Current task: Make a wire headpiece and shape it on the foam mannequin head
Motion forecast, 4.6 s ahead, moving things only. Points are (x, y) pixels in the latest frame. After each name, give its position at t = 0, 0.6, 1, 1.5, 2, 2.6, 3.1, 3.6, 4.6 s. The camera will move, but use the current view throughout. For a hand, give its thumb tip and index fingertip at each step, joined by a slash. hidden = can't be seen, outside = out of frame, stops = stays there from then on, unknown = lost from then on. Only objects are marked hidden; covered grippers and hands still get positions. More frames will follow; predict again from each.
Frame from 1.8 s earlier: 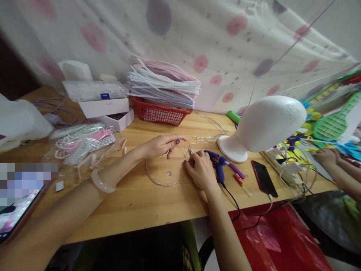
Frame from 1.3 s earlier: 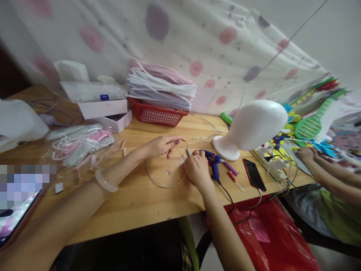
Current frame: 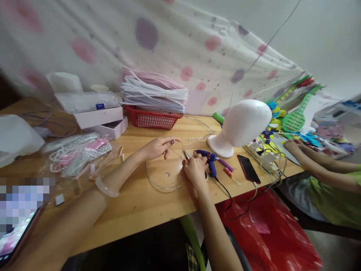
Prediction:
thin silver wire hoop: (165, 166) (165, 164) (164, 163) (165, 159) (166, 159) (167, 159) (167, 159) (165, 161) (162, 165)
metal scissors with pale handles: (187, 156) (187, 156) (187, 156) (187, 156) (187, 156) (187, 156) (187, 156) (187, 156) (199, 163)
right hand: (176, 160)/(180, 162) (175, 162)/(174, 166) (175, 165)/(173, 162) (176, 167)/(170, 165) (176, 166)/(171, 164) (178, 166)/(172, 164) (178, 166)/(172, 164) (176, 164)/(173, 164) (173, 157)/(172, 155)

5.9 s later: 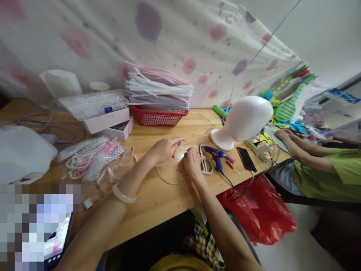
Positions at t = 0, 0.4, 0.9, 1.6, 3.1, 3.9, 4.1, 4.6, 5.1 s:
thin silver wire hoop: (171, 163) (176, 161) (178, 166) (181, 169) (182, 166) (178, 167) (180, 168) (190, 165) (190, 171)
left hand: (168, 145)/(175, 141) (170, 137)/(178, 133) (161, 141)/(165, 137) (157, 154)/(163, 146) (159, 143)/(151, 156) (190, 174)/(187, 171) (188, 177)/(192, 180) (178, 180)/(183, 181) (170, 163)/(180, 170)
right hand: (180, 156)/(177, 154) (186, 149)/(187, 148) (186, 151)/(188, 148) (184, 152)/(186, 151) (192, 163)/(194, 162) (194, 158)/(194, 159) (197, 157)/(194, 158) (198, 153)/(191, 152) (199, 159)/(193, 159)

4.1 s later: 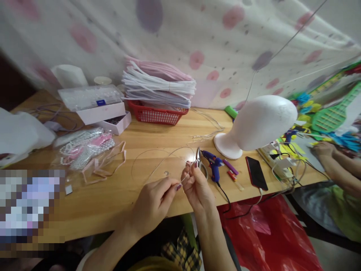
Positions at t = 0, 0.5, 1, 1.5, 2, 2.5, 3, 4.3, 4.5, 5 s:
thin silver wire hoop: (161, 172) (162, 170) (158, 177) (159, 184) (159, 191) (159, 191) (159, 194) (155, 184) (158, 188) (160, 190)
left hand: (166, 184)/(171, 188) (146, 185)/(152, 188) (139, 165)/(154, 174) (148, 166)/(141, 165) (150, 176)/(132, 171) (146, 178)/(128, 180) (147, 182)/(127, 193) (148, 187)/(121, 205) (146, 186)/(119, 205) (150, 186)/(122, 199)
right hand: (182, 163)/(182, 163) (172, 158)/(168, 155) (168, 166)/(165, 164) (165, 174)/(164, 175) (164, 180)/(164, 181) (162, 183)/(163, 182) (158, 187)/(161, 186) (155, 189)/(158, 182) (155, 193)/(159, 182) (157, 197)/(159, 183)

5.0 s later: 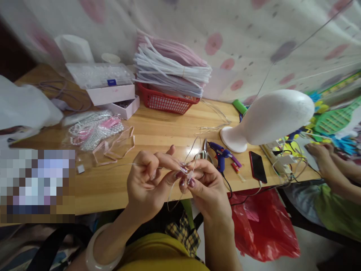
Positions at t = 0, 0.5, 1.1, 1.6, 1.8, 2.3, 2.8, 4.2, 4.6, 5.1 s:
thin silver wire hoop: (184, 174) (187, 173) (189, 177) (187, 173) (181, 175) (185, 168) (185, 177) (198, 191) (209, 183) (198, 168)
left hand: (171, 171)/(146, 180) (178, 176)/(153, 187) (177, 175)/(154, 189) (181, 174)/(152, 185) (178, 176)/(152, 187) (179, 165)/(154, 175) (177, 163)/(153, 172) (187, 168)/(161, 169) (188, 167)/(157, 168) (173, 158)/(165, 145)
right hand: (182, 180)/(182, 168) (189, 173)/(186, 168) (188, 174)/(186, 169) (189, 171)/(181, 166) (190, 170)/(180, 166) (191, 160)/(184, 160) (185, 172)/(192, 161) (209, 177)/(200, 177) (211, 176)/(201, 175) (196, 154)/(189, 164)

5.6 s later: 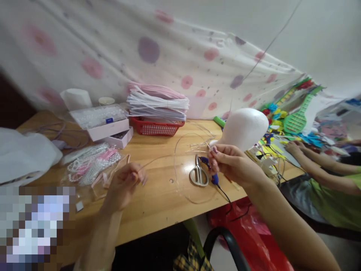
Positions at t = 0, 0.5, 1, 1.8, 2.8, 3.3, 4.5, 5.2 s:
thin silver wire hoop: (195, 166) (192, 180) (187, 180) (170, 190) (166, 174) (167, 175) (172, 174) (171, 176)
left hand: (130, 175)/(131, 183) (143, 164)/(149, 164) (148, 164)/(156, 164) (158, 174)/(159, 165) (160, 181)/(161, 169) (142, 175)/(141, 162) (139, 165)/(145, 156) (133, 165)/(139, 156)
right hand: (201, 154)/(200, 160) (204, 162)/(206, 168) (202, 169)/(203, 169) (166, 178)/(166, 173) (170, 179)/(175, 189) (208, 153)/(200, 151) (184, 146)/(177, 144) (184, 146)/(175, 149)

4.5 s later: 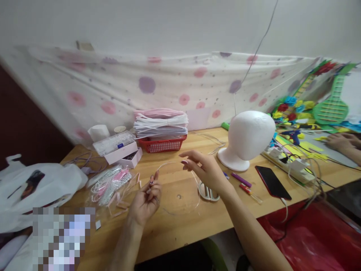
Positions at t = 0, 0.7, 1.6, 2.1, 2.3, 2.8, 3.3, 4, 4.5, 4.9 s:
thin silver wire hoop: (176, 188) (170, 190) (171, 187) (174, 189) (174, 188) (174, 185) (174, 185) (176, 181) (178, 180) (179, 176)
left hand: (144, 181)/(148, 172) (137, 181)/(140, 173) unknown
right hand: (176, 159)/(172, 158) (177, 159)/(171, 163) (172, 168)/(168, 170) (167, 170)/(163, 172) (170, 169)/(164, 171) (161, 161)/(171, 170) (162, 162)/(170, 170) (179, 162)/(183, 170) (177, 160)/(176, 164) (183, 162)/(181, 165)

